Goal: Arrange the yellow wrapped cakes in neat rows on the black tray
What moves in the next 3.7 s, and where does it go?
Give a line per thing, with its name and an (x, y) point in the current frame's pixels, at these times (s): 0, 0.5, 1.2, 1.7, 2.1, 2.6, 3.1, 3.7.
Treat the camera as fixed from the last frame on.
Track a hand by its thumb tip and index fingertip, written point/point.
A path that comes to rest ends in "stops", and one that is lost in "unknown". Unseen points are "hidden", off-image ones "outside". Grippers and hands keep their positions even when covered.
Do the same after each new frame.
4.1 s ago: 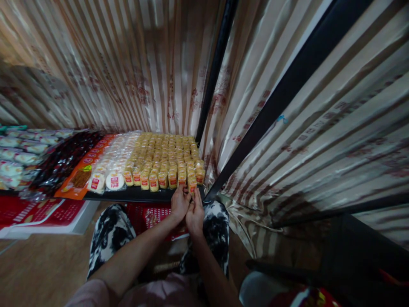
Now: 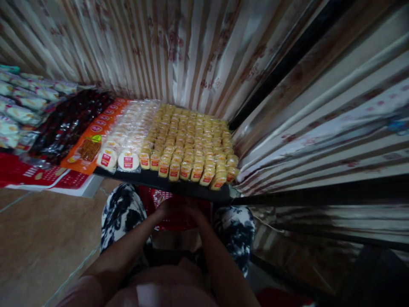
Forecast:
yellow wrapped cake: hidden (177, 208) (187, 197) (192, 182) (194, 177) (196, 174) stops
left hand: (179, 206)/(180, 205) (174, 210)/(171, 211) (185, 212)/(184, 206) (190, 194)/(189, 186) (192, 188)/(189, 179) (194, 186)/(191, 179) (194, 185)/(196, 181) (193, 189)/(198, 182)

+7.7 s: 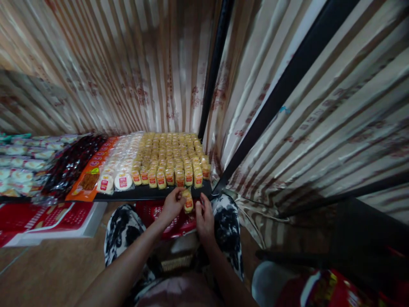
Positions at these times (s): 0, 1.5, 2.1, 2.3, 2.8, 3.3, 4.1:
yellow wrapped cake: (188, 201) (186, 201) (199, 174) (209, 171) (204, 169) (205, 169) (207, 170)
left hand: (185, 198)/(186, 190) (183, 199)/(184, 190) (202, 177)/(203, 169) (207, 173)/(210, 166) (207, 175)/(207, 169) (206, 174)/(208, 165) (180, 209)/(186, 212)
right hand: (198, 202)/(201, 193) (202, 177)/(205, 170) (203, 208)/(203, 194) (203, 207)/(203, 194) (204, 197)/(207, 186) (210, 185)/(209, 178) (194, 203)/(191, 197)

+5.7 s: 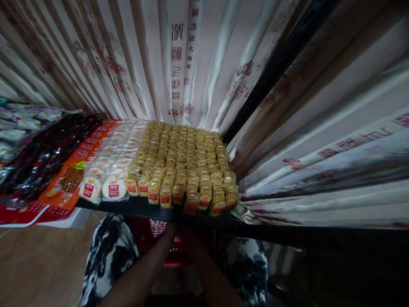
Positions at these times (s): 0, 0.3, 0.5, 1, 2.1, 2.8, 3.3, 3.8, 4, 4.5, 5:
yellow wrapped cake: hidden hidden (171, 228) (164, 252) (172, 239) (206, 217) (208, 212) (206, 208) (207, 207) (207, 207) (204, 205)

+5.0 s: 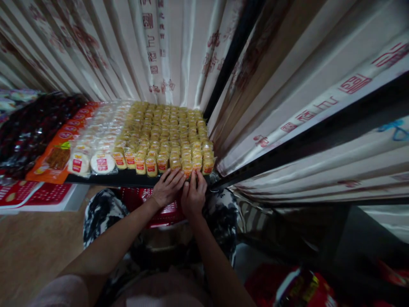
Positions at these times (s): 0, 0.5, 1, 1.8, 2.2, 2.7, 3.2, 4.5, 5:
left hand: (180, 187)/(188, 179) (180, 188)/(188, 179) (180, 188)/(188, 178) (176, 186)/(184, 177) (173, 190)/(179, 179) (175, 190)/(180, 177) (178, 191)/(183, 179) (180, 197)/(184, 185) (149, 194)/(155, 179)
right hand: (189, 184)/(194, 171) (192, 187)/(197, 174) (193, 183)/(205, 169) (187, 173)/(212, 165) (188, 176)/(208, 167) (188, 176)/(206, 166) (188, 176)/(206, 166) (187, 187)/(196, 174) (172, 192)/(170, 174)

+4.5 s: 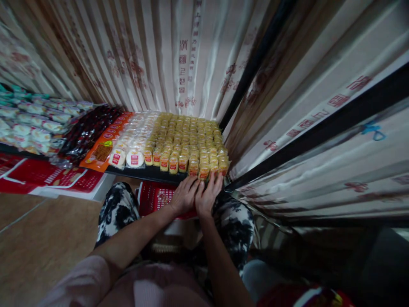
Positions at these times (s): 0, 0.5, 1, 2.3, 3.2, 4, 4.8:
left hand: (197, 192)/(200, 183) (170, 187)/(176, 174) (170, 186)/(177, 173) (183, 166)/(184, 157) (170, 184)/(174, 172) (165, 183)/(171, 173) (164, 175)/(167, 164)
right hand: (203, 184)/(211, 173) (190, 187)/(188, 172) (190, 187)/(189, 172) (189, 188)/(186, 173) (176, 179)/(179, 165) (176, 180)/(173, 166) (174, 178)/(172, 163)

